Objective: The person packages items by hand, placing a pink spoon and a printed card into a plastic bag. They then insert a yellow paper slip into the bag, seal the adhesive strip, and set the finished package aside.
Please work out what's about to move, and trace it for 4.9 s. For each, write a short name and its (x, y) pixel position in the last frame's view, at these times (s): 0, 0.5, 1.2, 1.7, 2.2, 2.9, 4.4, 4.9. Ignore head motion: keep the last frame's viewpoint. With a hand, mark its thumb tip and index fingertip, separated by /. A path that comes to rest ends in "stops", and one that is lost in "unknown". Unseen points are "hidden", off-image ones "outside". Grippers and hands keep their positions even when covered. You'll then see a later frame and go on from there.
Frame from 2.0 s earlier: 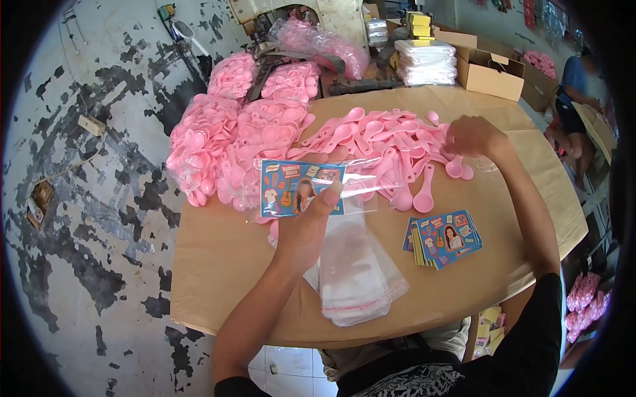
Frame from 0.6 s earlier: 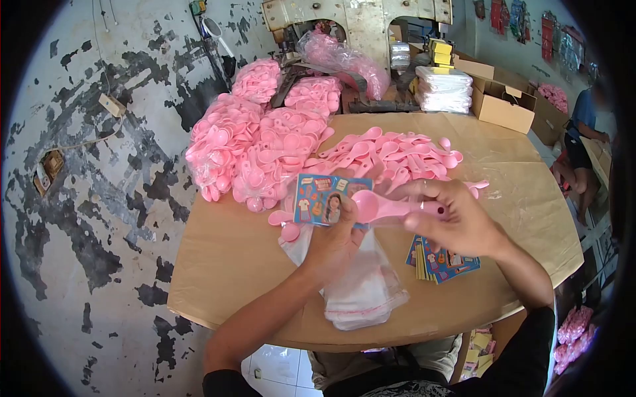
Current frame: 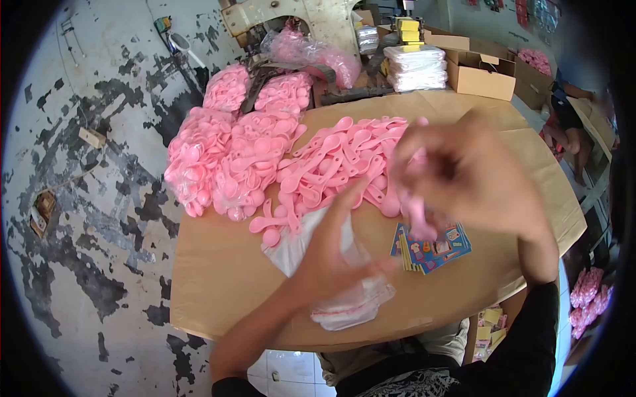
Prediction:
clear plastic bag: (415, 203) (391, 246) (382, 252) (386, 248) (375, 243) (378, 243) (378, 249) (381, 240)
blue printed card with yellow back: (415, 236) (399, 274) (388, 271) (388, 273) (383, 256) (384, 264) (378, 260) (381, 252)
pink plastic spoon: (417, 210) (385, 247) (383, 248) (386, 250) (376, 235) (378, 236) (376, 231) (376, 224)
left hand: (393, 245)/(365, 175) (381, 259)/(397, 235) (355, 214)/(365, 207) (356, 215)/(373, 214) (359, 210)/(370, 201) (358, 209)/(376, 208) (369, 234)/(349, 235) (373, 245)/(355, 222)
right hand: (410, 172)/(409, 171) (382, 187)/(361, 163) (374, 205)/(365, 192) (390, 165)/(392, 155) (492, 95)/(478, 84) (383, 226)/(375, 216) (415, 212)/(406, 218) (396, 235)/(406, 230)

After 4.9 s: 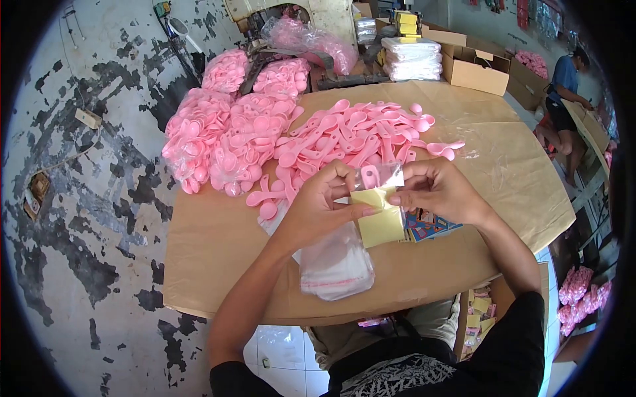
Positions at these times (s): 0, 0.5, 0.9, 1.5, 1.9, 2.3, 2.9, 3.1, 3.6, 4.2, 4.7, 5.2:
clear plastic bag: (379, 205) (492, 317) hidden hidden hidden hidden hidden hidden hidden hidden hidden hidden
blue printed card with yellow back: (379, 216) (496, 316) hidden hidden hidden hidden hidden hidden hidden hidden hidden hidden
clear plastic bag: hidden (321, 238) (321, 238) (345, 209) (372, 225) (415, 176) (338, 177) (325, 167) (310, 157) (327, 167) (380, 175) (370, 198)
blue printed card with yellow back: (427, 218) (427, 218) (427, 218) (427, 218) (427, 218) (427, 218) (418, 189) (416, 187) (390, 169) (373, 189) (359, 185) (341, 208)
left hand: (371, 211)/(354, 188) (296, 268)/(307, 244) (312, 268)/(323, 244) (311, 243)/(315, 237) (331, 243)/(333, 232) (350, 256)/(351, 224) (314, 155)/(326, 149) (305, 153)/(316, 144) (331, 162)/(325, 150) (362, 182)/(361, 170) (376, 177)/(368, 146) (390, 231)/(387, 188)
right hand: (393, 201)/(402, 198) (507, 253)/(506, 235) (351, 236)/(372, 218) (373, 193)/(379, 196) (367, 205)/(374, 208) (395, 149)/(397, 161) (428, 205)/(430, 189) (421, 189)/(415, 183) (398, 175)/(396, 170) (390, 196)/(381, 193) (379, 195)/(369, 189) (386, 215)/(384, 210)

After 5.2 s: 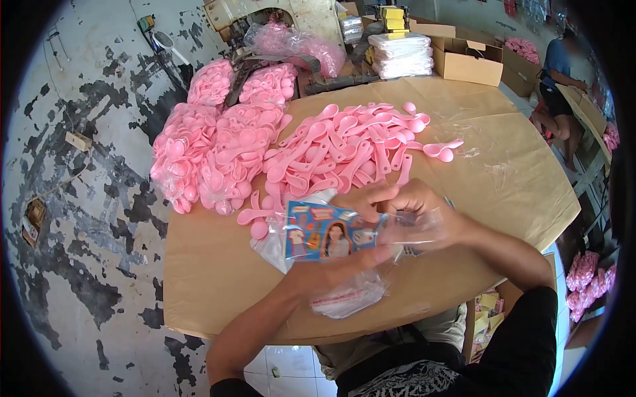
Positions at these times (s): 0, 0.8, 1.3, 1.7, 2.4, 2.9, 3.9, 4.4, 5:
clear plastic bag: (358, 231) (319, 199) (324, 196) (324, 209) (350, 214) (379, 204) (381, 245) (370, 236) (373, 232)
blue printed card with yellow back: (331, 232) (289, 201) (289, 202) (296, 213) (344, 228) (383, 240) (387, 271) (371, 271) (378, 263)
pink plastic spoon: hidden hidden (390, 182) (365, 209) (350, 219) (380, 210) (384, 245) (370, 242) (373, 234)
left hand: (386, 254)/(380, 208) (330, 207)/(315, 170) (327, 207)/(312, 164) (336, 221)/(322, 164) (381, 235)/(346, 171) (393, 264)/(397, 215) (364, 223)/(357, 189) (357, 217)/(360, 192) (357, 211)/(368, 198)
right hand: (381, 233)/(380, 227) (433, 143)/(430, 140) (405, 179)/(393, 171) (385, 217)/(371, 192) (350, 169)/(349, 167) (370, 160)/(346, 122) (377, 200)/(364, 183) (376, 140)/(386, 130) (487, 95)/(476, 80)

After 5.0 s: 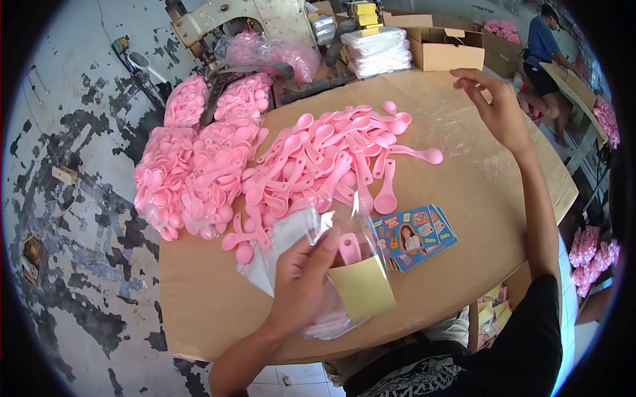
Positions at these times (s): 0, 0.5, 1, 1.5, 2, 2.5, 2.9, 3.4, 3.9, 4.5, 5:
clear plastic bag: (353, 258) (348, 262) (349, 263) (370, 266) (376, 275) (379, 268) (388, 260) (389, 260) (384, 253) (527, 249) (520, 300)
blue printed card with yellow back: (362, 288) (355, 296) (357, 295) (375, 299) (379, 297) (384, 282) (391, 270) (391, 270) (385, 266) (528, 257) (519, 304)
pink plastic spoon: (353, 260) (357, 267) (356, 265) (379, 268) (378, 272) (378, 262) (383, 252) (385, 253) (380, 245) (521, 237) hidden
left hand: (332, 239)/(345, 220) (327, 239)/(351, 223) (323, 235)/(347, 224) (349, 244)/(367, 224) (359, 252)/(374, 224) (357, 249)/(368, 225) (364, 252)/(377, 233) (359, 261)/(362, 258) (371, 267)/(358, 254) (277, 266)/(266, 247) (302, 267)/(287, 244)
right hand: (471, 88)/(458, 73) (471, 162)/(470, 169) (453, 152)/(455, 156) (396, 258)/(384, 246) (393, 264)/(378, 250) (398, 239)/(383, 228) (408, 229)/(393, 227) (412, 230)/(407, 235) (398, 250)/(386, 222) (526, 221)/(522, 225) (545, 272)/(545, 269)

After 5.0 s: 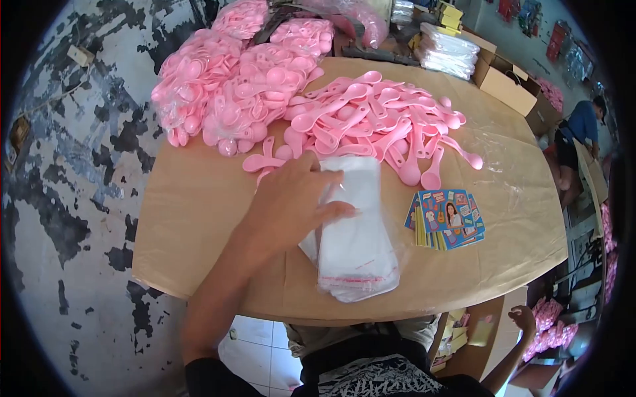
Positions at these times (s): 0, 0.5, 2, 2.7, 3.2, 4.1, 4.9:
clear plastic bag: (353, 223) (367, 221) (357, 154) (379, 164) (399, 196) (398, 205) (375, 147)
blue printed card with yellow back: (450, 216) (450, 216) (429, 171) (422, 204) (414, 206) (362, 205) (333, 143)
pink plastic spoon: (463, 153) (463, 153) (463, 153) (463, 153) (463, 153) (463, 153) (481, 158)
left hand: (348, 212)/(335, 183) (366, 208)/(362, 192) (394, 156)/(382, 136) (414, 175)/(416, 154) (433, 201)/(436, 184) (419, 238)/(423, 183) (384, 146)/(362, 101)
right hand: (513, 314)/(513, 311) (474, 229)/(476, 203) (448, 182)/(443, 179) (443, 215)/(433, 202) (448, 221)/(435, 208) (453, 190)/(445, 181) (510, 163)/(506, 152)

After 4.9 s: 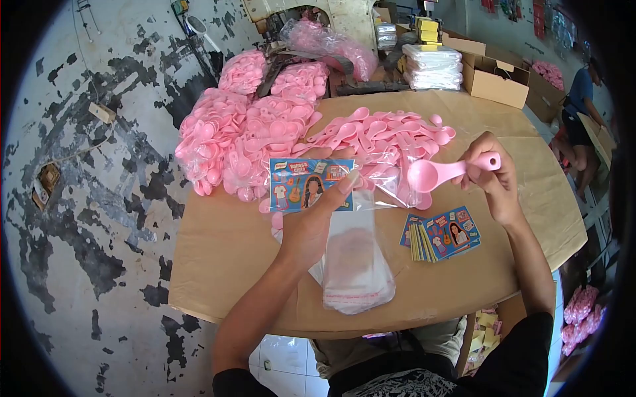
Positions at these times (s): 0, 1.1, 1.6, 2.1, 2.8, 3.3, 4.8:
clear plastic bag: (343, 184) (409, 207) (410, 233) (409, 241) (406, 246) (390, 238) (393, 215)
blue printed card with yellow back: (311, 186) (421, 230) (415, 261) (414, 261) (410, 269) (394, 259) (396, 246)
pink plastic spoon: (452, 170) (406, 207) (405, 240) (401, 241) (399, 249) (383, 231) (386, 220)
left hand: (346, 182)/(328, 149) (417, 244)/(399, 176) (420, 245)/(425, 216) (382, 209)/(389, 195) (382, 224)/(393, 212) (373, 199)/(380, 184) (372, 203)/(383, 189)
right hand: (476, 167)/(471, 158) (396, 185)/(402, 185) (409, 188)/(402, 184) (400, 202)/(397, 189) (401, 188)/(410, 177) (485, 122)/(481, 117) (408, 206)/(404, 204)

